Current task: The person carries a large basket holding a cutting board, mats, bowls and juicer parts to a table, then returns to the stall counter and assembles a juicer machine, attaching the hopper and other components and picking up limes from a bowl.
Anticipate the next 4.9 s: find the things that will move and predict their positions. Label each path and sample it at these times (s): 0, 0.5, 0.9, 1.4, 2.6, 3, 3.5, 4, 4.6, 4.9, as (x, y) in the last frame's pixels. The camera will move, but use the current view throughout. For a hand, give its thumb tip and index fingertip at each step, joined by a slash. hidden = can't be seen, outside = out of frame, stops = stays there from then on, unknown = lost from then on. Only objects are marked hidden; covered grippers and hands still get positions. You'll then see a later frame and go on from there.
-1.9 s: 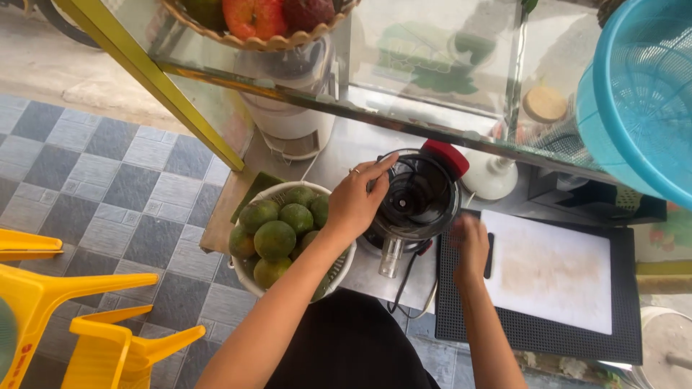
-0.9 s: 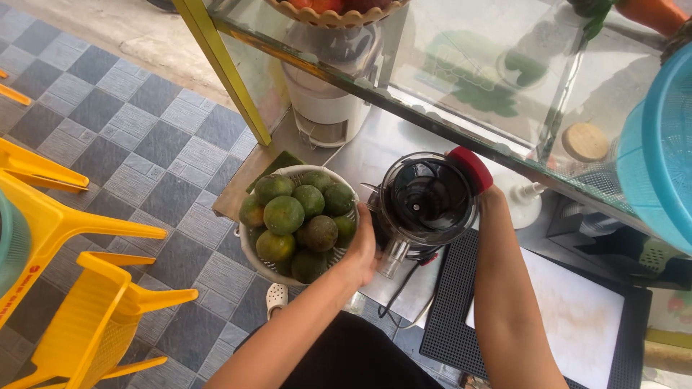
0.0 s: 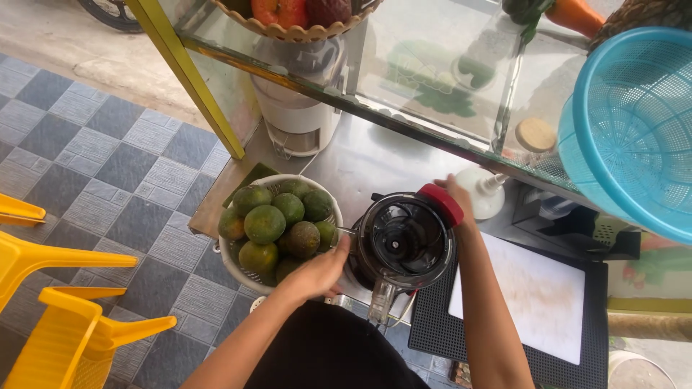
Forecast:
black juicer machine with clear bowl and red tab: (402, 244) (414, 236) stops
left hand: (340, 235)/(341, 249) (413, 280)/(393, 197) (413, 281)/(392, 197) (186, 226)/(163, 190) outside outside outside outside outside outside
right hand: (450, 176)/(432, 184) (442, 233)/(446, 220) (434, 225)/(445, 235) (200, 221)/(205, 190) outside outside outside outside outside outside

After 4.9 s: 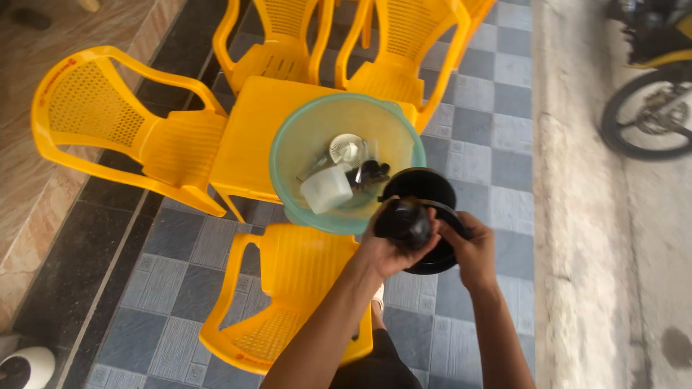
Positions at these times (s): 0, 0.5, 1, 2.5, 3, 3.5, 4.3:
black juicer hopper lid with round tray: (422, 210) outside outside outside outside outside hidden
black juicer auger: (403, 224) outside hidden hidden hidden hidden hidden
left hand: (395, 199)/(425, 207) outside outside outside outside outside unknown
right hand: (442, 226)/(441, 221) outside outside outside outside outside unknown

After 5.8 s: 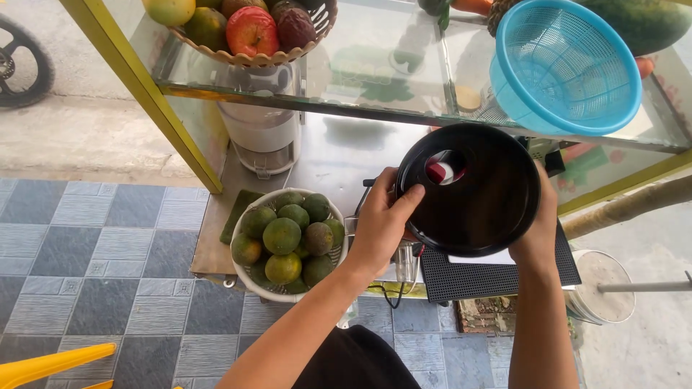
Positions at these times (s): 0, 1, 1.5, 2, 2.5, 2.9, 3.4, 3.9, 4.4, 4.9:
black juicer hopper lid with round tray: (465, 192) (439, 183) (440, 181) (438, 182) (433, 180) stops
left hand: (422, 186)/(421, 179) (399, 218)/(366, 198) (387, 218)/(364, 199) (387, 208)/(368, 199) (385, 196)/(370, 190) (385, 197)/(370, 190) (383, 197)/(373, 191) (385, 196)/(372, 191) (379, 196)/(374, 192) (379, 195)/(372, 192)
right hand: (488, 189)/(485, 169) (420, 199)/(414, 182) (427, 199)/(428, 187) (441, 196)/(444, 180) (451, 191)/(453, 176) (438, 213)/(439, 199) (437, 223)/(438, 209) (433, 187)/(434, 173) (434, 181)/(433, 167) (430, 186)/(431, 171)

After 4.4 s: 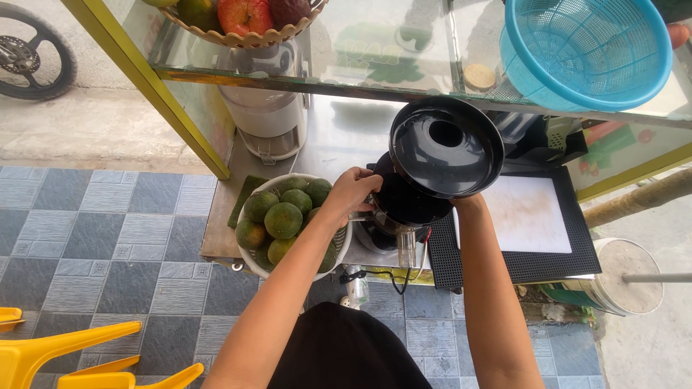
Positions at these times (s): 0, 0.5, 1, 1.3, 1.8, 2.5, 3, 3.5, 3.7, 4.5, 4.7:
left hand: (381, 182)/(378, 177) (382, 181)/(376, 177) (371, 181)/(374, 177) (325, 166)/(329, 166) (143, 193)/(107, 190) (201, 168)/(192, 155) (214, 141)/(237, 140) (430, 229)/(359, 172) (432, 224)/(358, 179) (434, 221)/(362, 187) (433, 228)/(360, 190)
right hand: (441, 166)/(442, 151) (438, 171)/(439, 156) (439, 166)/(439, 151) (437, 168)/(439, 151) (444, 163)/(442, 151) (439, 160)/(440, 148) (443, 163)/(446, 143) (429, 169)/(430, 152) (426, 188)/(427, 172) (427, 174)/(428, 160) (421, 174)/(424, 164)

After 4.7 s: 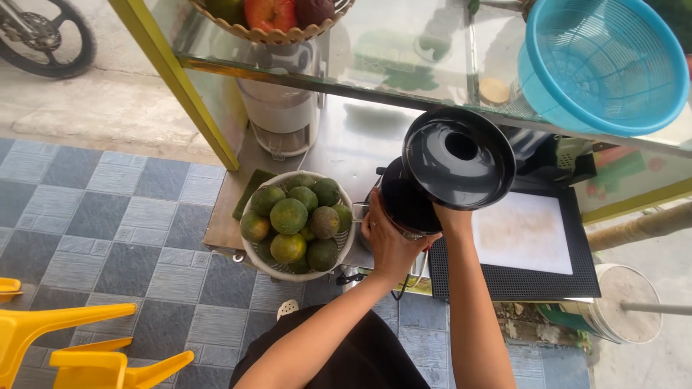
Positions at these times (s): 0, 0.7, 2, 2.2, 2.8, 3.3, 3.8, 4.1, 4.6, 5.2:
black juicer machine with clear bowl and red tab: (402, 227) (417, 234) hidden hidden hidden hidden hidden hidden hidden (361, 252)
black juicer hopper lid with round tray: (449, 171) (446, 173) hidden hidden hidden hidden hidden hidden hidden (430, 168)
translucent white citrus squeezer cup: hidden hidden outside outside outside outside outside outside outside (292, 326)
white slotted citrus reamer top: hidden hidden outside outside outside outside outside outside outside (279, 320)
left hand: (441, 237)/(372, 193) (419, 237)/(375, 191) outside outside outside outside outside outside outside (230, 361)/(244, 282)
right hand: (432, 183)/(435, 173) (457, 223)/(460, 199) outside outside outside outside outside outside outside (323, 296)/(332, 264)

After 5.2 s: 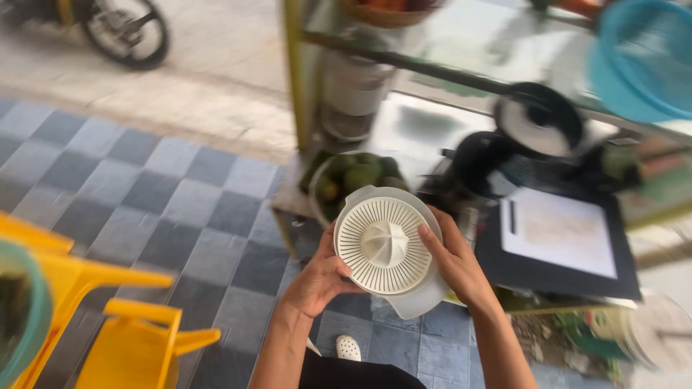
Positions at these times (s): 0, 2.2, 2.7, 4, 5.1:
translucent white citrus squeezer cup: (393, 253) (451, 129) (455, 123) (455, 123) hidden
white slotted citrus reamer top: (384, 244) (505, 99) (551, 56) (471, 123) hidden
left hand: (347, 268)/(347, 216) (525, 196)/(520, 196) (522, 186)/(519, 185) (500, 182)/(503, 170) (20, 299)/(13, 305)
right hand: (425, 227)/(425, 209) (477, 110)/(495, 105) (480, 100)/(501, 81) (490, 142)/(486, 135) outside

